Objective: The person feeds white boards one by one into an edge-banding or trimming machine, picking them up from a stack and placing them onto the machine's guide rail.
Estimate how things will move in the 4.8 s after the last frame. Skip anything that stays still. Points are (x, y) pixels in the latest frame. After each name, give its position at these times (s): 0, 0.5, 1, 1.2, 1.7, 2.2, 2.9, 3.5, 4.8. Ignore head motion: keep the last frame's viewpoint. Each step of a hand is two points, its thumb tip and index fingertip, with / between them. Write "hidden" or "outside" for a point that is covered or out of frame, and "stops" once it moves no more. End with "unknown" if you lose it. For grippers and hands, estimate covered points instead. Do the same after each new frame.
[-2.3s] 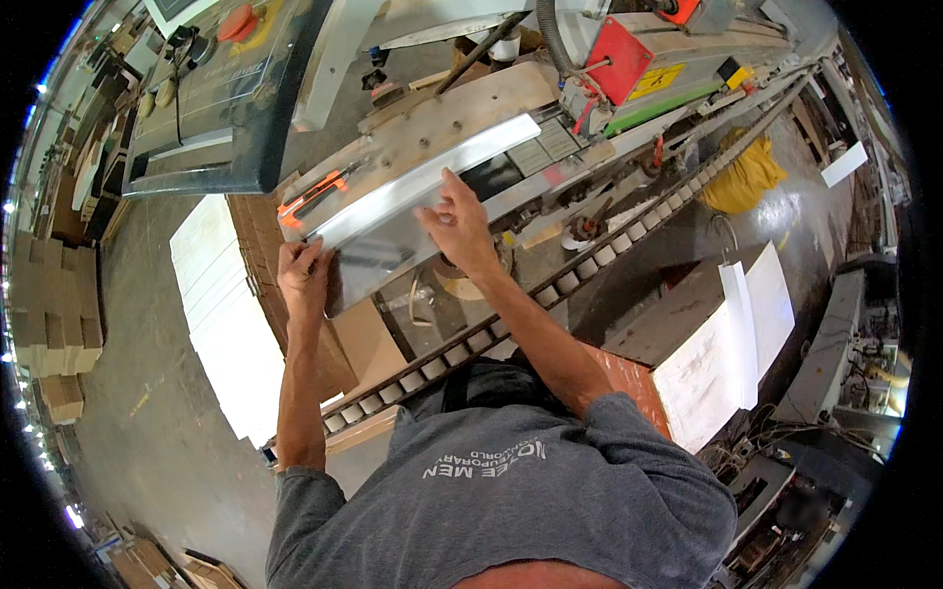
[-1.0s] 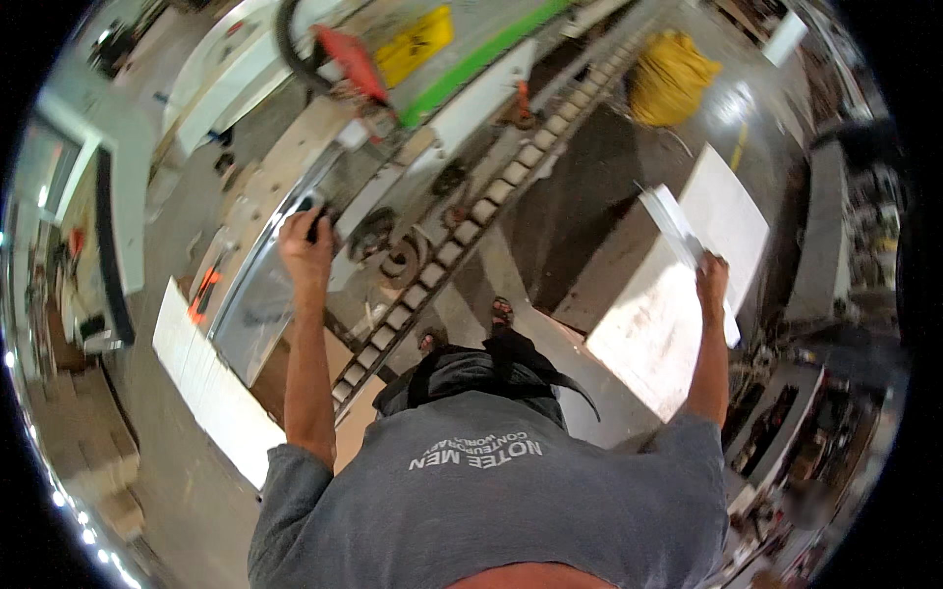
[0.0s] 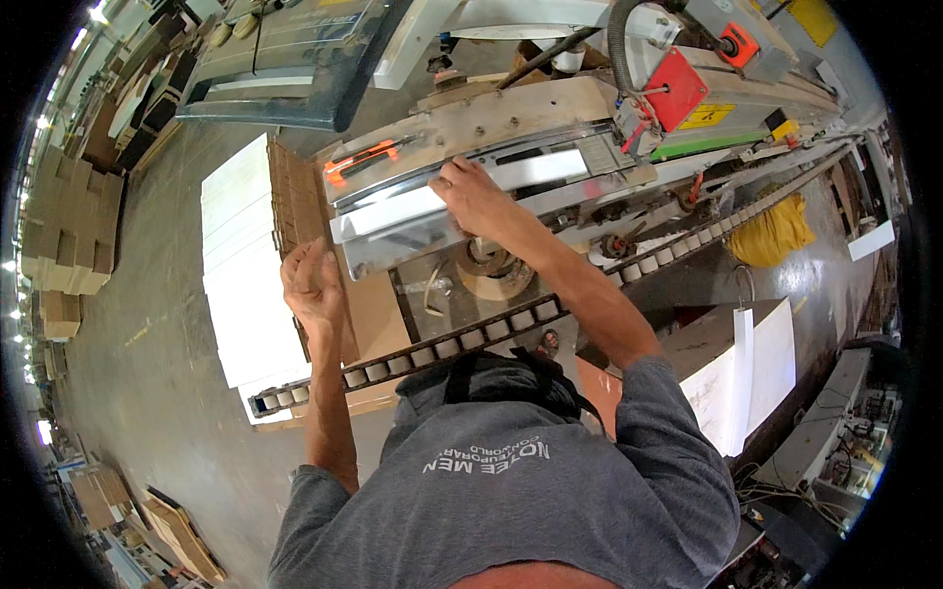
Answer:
narrow white board: (460, 191) (447, 175) (474, 161) (503, 152) (546, 143) (588, 132) hidden hidden hidden
narrow white board: (743, 380) (743, 380) (743, 380) (743, 380) (743, 380) (741, 376) (655, 301) (438, 182) (511, 154)
left hand: (329, 257)/(321, 241) (349, 244)/(341, 226) (364, 217)/(361, 208) (391, 206)/(389, 196) (478, 171)/(476, 163) (529, 165)/(532, 152) (588, 276)/(608, 240) (360, 242)/(349, 214) (395, 205)/(391, 194)
right hand: (454, 201)/(437, 184) (454, 207)/(471, 176) (468, 198)/(489, 161) (498, 188)/(518, 153) (635, 250)/(641, 226) (729, 380)/(745, 368) (649, 318)/(653, 285) (458, 227)/(464, 199) (500, 171)/(525, 150)

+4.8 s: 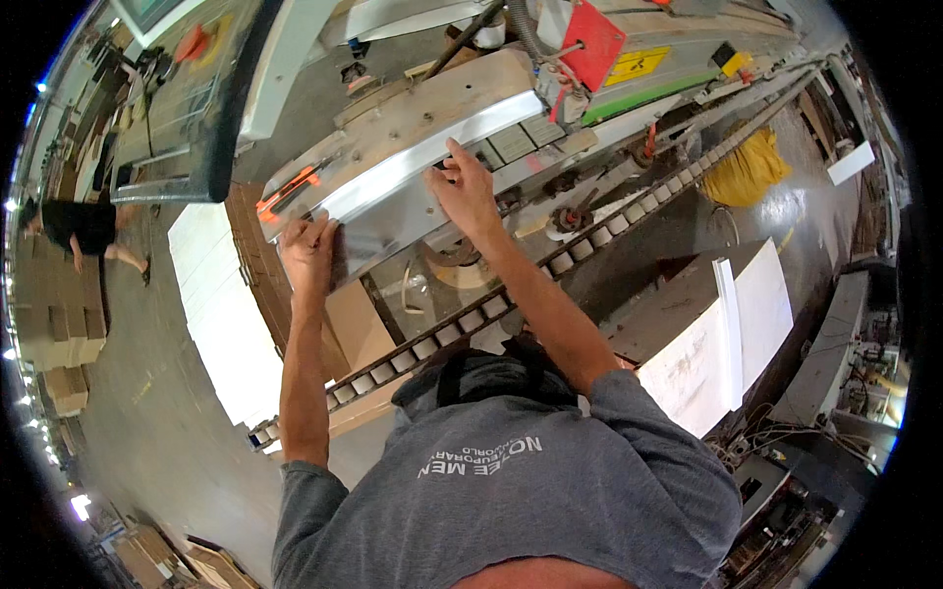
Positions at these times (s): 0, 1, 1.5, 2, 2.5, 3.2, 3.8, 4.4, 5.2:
narrow white board: (430, 153) (511, 109) hidden hidden hidden hidden hidden hidden hidden
narrow white board: (729, 333) (731, 328) (690, 292) (418, 218) (364, 187) (391, 169) (476, 128) (548, 105) hidden
narrow white board: hidden hidden (729, 330) (729, 330) (729, 330) (729, 330) (729, 330) (727, 323) (689, 327)
left hand: (332, 226)/(326, 217) (451, 149)/(448, 140) (539, 240)/(553, 219) (338, 287)/(327, 257) (303, 256)/(290, 239) (303, 247)/(295, 235) (400, 183)/(393, 170) (489, 132)/(474, 117) (512, 292)/(537, 249)
right hand: (426, 171)/(452, 142) (714, 335)/(728, 320) (683, 313)/(693, 289) (415, 252)/(398, 219) (381, 219)/(395, 185) (382, 206)/(411, 166) (541, 194)/(542, 163) (722, 345)/(734, 330) (697, 346)/(696, 315)

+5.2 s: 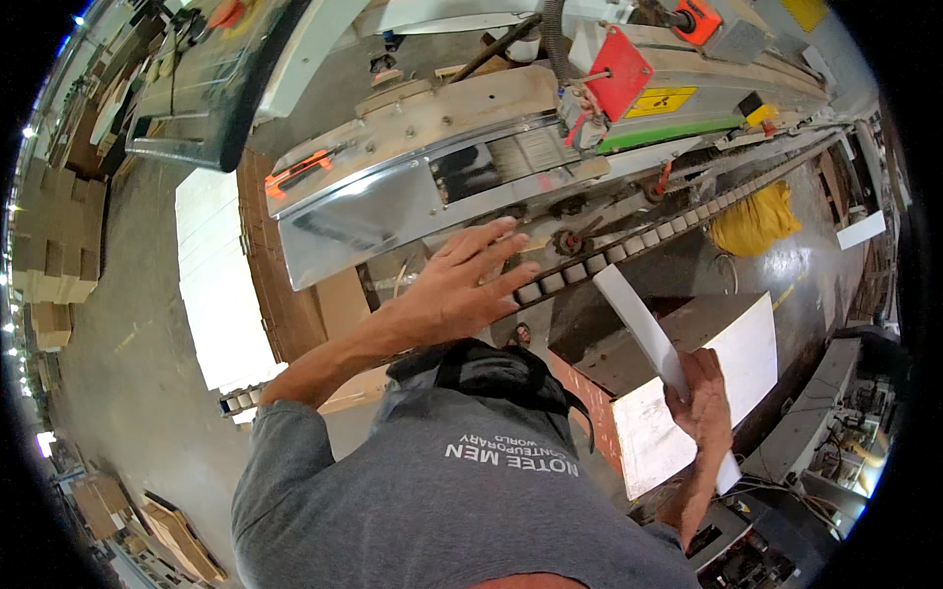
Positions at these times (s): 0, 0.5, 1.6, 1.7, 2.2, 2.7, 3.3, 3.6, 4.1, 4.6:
narrow white board: (670, 368) (453, 277) (381, 180) (388, 175) (468, 142) (534, 131) hidden hidden hidden hidden
left hand: (501, 306)/(532, 268) (354, 289)/(357, 259) (286, 242)/(282, 229) (294, 235)/(290, 222) (374, 198)/(372, 186) (491, 163)/(475, 147) outside outside (195, 588)/outside (285, 517)/(272, 510)
right hand: (675, 387)/(680, 357) (466, 292)/(446, 260) (385, 210)/(409, 176) (396, 203)/(420, 169) (489, 165)/(511, 138) (565, 246)/(556, 212) outside outside outside (313, 489)/(311, 475)

